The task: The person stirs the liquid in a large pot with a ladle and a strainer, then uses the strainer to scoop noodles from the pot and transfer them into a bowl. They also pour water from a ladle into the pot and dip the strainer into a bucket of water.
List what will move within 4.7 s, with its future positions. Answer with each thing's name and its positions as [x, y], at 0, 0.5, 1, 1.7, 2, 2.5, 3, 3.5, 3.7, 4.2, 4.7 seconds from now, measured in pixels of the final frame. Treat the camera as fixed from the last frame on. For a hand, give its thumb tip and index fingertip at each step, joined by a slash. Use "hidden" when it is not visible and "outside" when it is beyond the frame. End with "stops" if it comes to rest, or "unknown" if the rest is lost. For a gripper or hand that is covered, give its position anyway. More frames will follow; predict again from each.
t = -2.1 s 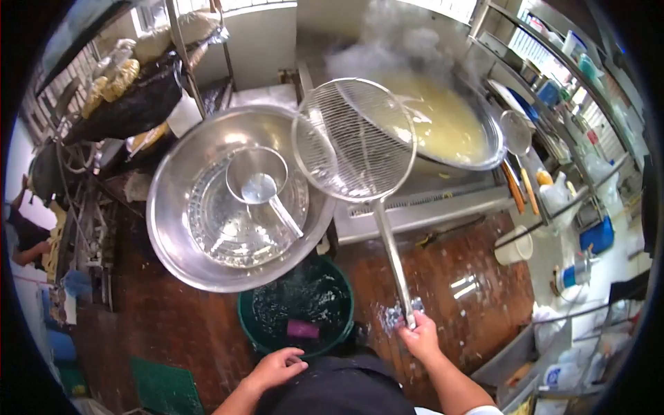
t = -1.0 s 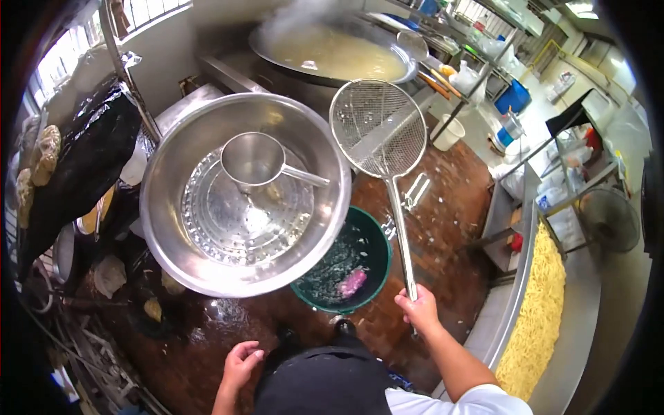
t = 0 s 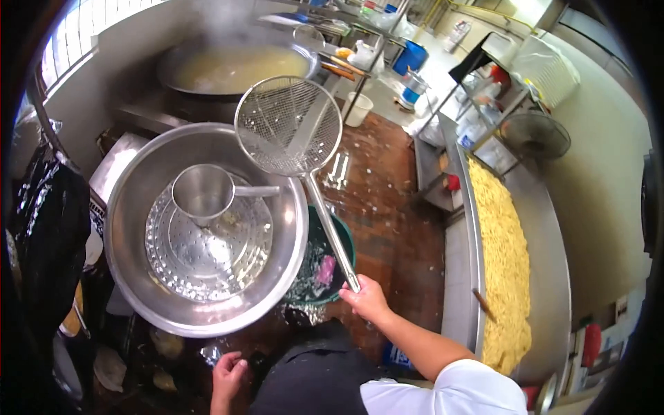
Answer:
large wire mesh strainer with steel handle: [289, 128] [286, 173] [331, 147] [461, 138] [449, 125] [400, 73] [347, 20] [323, 14] [309, 19] [259, 43] [251, 52]
left hand: [244, 363]/[240, 355] [217, 371]/[214, 362] [265, 360]/[261, 353] [430, 244]/[420, 241] [414, 213]/[406, 213] [393, 127]/[386, 129] [369, 137]/[359, 143] [365, 174]/[356, 183] [354, 179]/[346, 189] [363, 196]/[367, 200] [361, 196]/[364, 200]
right hand: [342, 292]/[346, 290] [339, 351]/[346, 348] [375, 324]/[380, 321] [471, 251]/[473, 250] [465, 215]/[466, 215] [432, 136]/[433, 137] [389, 84]/[390, 85] [356, 64]/[354, 66] [340, 60]/[341, 61] [297, 62]/[296, 60] [291, 68]/[292, 68]

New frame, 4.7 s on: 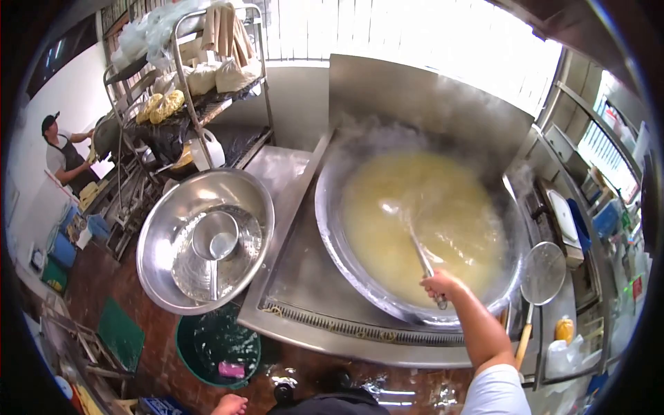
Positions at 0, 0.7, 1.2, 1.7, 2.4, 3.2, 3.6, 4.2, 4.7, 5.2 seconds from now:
large wire mesh strainer with steel handle: [403, 207] [415, 218] [376, 220] [422, 196] [475, 212] [521, 201] [465, 237] [391, 247] [380, 257] [184, 334]
left hand: [245, 398]/[245, 402] [259, 383]/[257, 389] [253, 393]/[252, 397] [264, 375]/[263, 379] [261, 378]/[259, 382] [261, 380]/[261, 385] [262, 391]/[262, 395] [258, 396]/[258, 400] [254, 406]/[256, 407] outside
right hand: [421, 282]/[425, 284] [446, 318]/[448, 310] [419, 317]/[412, 313] [457, 317]/[451, 308] [497, 294]/[490, 291] [517, 291]/[520, 286] [479, 309]/[482, 303] [439, 346]/[434, 338] [430, 387]/[426, 374] outside

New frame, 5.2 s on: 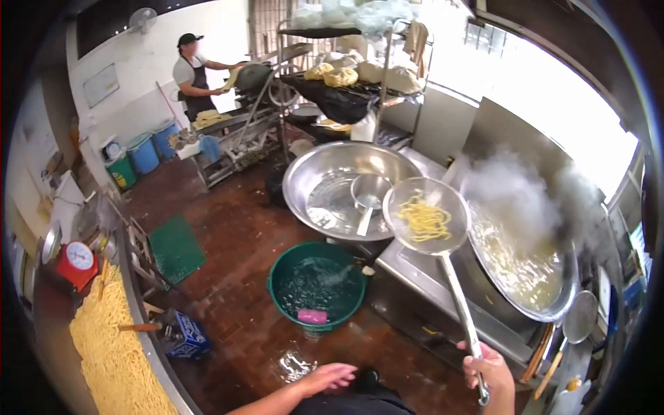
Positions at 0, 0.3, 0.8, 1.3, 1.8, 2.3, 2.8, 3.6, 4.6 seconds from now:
large wire mesh strainer with steel handle: [426, 217] [289, 236] [177, 238] [204, 197] [237, 166] [260, 151] [280, 150] [298, 166] [235, 149]
left hand: [346, 369]/[353, 367] [368, 346]/[378, 341] [247, 312]/[248, 311] [210, 262]/[212, 260] [227, 222]/[230, 221] [234, 185]/[237, 185] [259, 179]/[258, 179] [266, 186]/[265, 185] [242, 214]/[238, 212]
right hand: [467, 360]/[464, 346] [386, 372]/[379, 364] [333, 321]/[332, 327] [370, 385]/[368, 384] [355, 309]/[355, 312] [281, 312]/[280, 317] [268, 289]/[267, 295] [250, 268]/[248, 274] [340, 345]/[341, 351]

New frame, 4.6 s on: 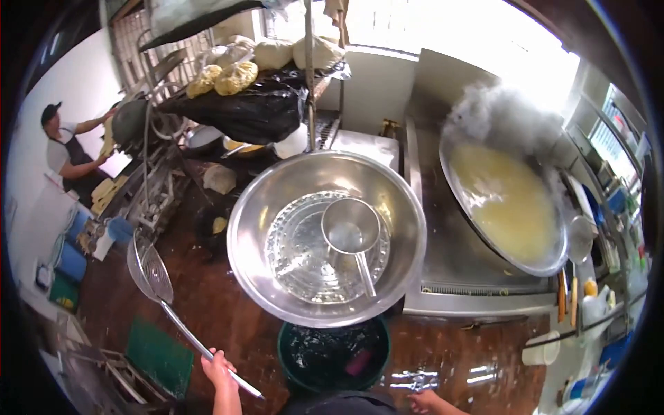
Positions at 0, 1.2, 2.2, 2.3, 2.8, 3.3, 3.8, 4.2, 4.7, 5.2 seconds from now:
large wire mesh strainer with steel handle: [149, 268] [219, 368] [232, 397] [232, 399] [242, 403] [214, 392] [197, 356] [211, 346] [221, 339] [221, 338]
steel cup-shaped ladle: [351, 226] [348, 226] [327, 370] [335, 351] [330, 357] [396, 385] [464, 182] [456, 102] [462, 106] [464, 112]
left hand: [220, 352]/[213, 349] outside outside outside outside outside [277, 408]/[276, 409] [289, 399]/[288, 401] [294, 390]/[302, 399] [297, 393]/[303, 399]
right hand: [407, 396]/[409, 398] [364, 270]/[364, 266] [362, 385]/[365, 381] [354, 374]/[360, 369] [349, 373]/[353, 372] [449, 396]/[438, 393] [508, 184]/[496, 190] [458, 106]/[462, 107] [466, 118]/[467, 119] [471, 131]/[474, 134]

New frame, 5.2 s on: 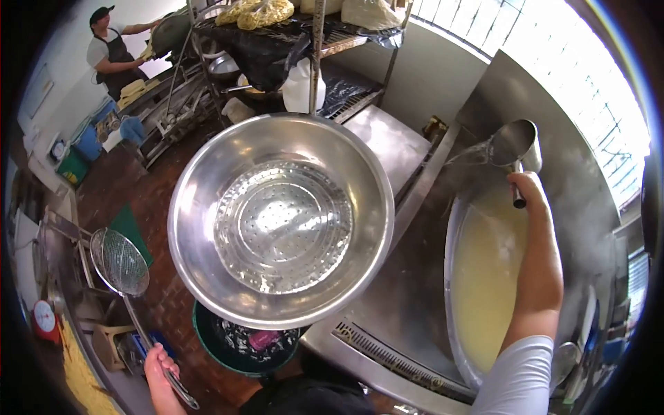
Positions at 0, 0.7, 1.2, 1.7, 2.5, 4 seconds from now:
large wire mesh strainer with steel handle: [119, 262] [115, 280] [117, 296] [108, 310] [112, 320] [123, 293]
steel cup-shaped ladle: [516, 146] [506, 236] [374, 351] [240, 351] [233, 357] [501, 159]
left hand: [155, 342]/[156, 350] [149, 359]/[148, 358] [149, 366]/[148, 365] [147, 383]/[145, 383] [148, 386]/[147, 392] [165, 361]/[165, 371]
right hand: [511, 175]/[513, 182] [501, 308]/[509, 289] outside/[395, 409] [269, 373]/[269, 366] [259, 384]/[265, 380] [500, 196]/[503, 201]

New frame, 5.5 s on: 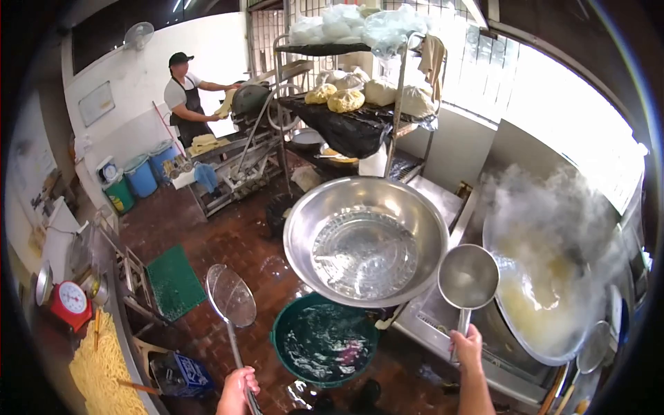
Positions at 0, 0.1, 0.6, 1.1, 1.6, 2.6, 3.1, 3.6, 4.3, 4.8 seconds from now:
large wire mesh strainer with steel handle: [230, 296] [233, 297] [240, 306] [233, 309] [216, 297] [218, 294] [229, 233] [403, 209] [502, 220] [493, 219]
steel cup-shaped ladle: [468, 277] [461, 268] [392, 244] [394, 256] stops
left hand: [249, 368]/[248, 368] [251, 369]/[250, 369] [263, 385]/[258, 388] [258, 387]/[254, 390] [242, 378]/[241, 378] [242, 371]/[240, 372] [316, 357]/[316, 352] [386, 367]/[393, 365] [515, 374]/[574, 396] [501, 362]/[559, 408]
right hand: [453, 331]/[457, 323] [442, 324]/[446, 319] [372, 267]/[371, 272] [349, 274]/[374, 245] [528, 225]/[564, 170] [398, 339]/[406, 270] [314, 385]/[312, 378] [415, 376]/[418, 375] [458, 369]/[462, 368] [454, 369]/[457, 368]

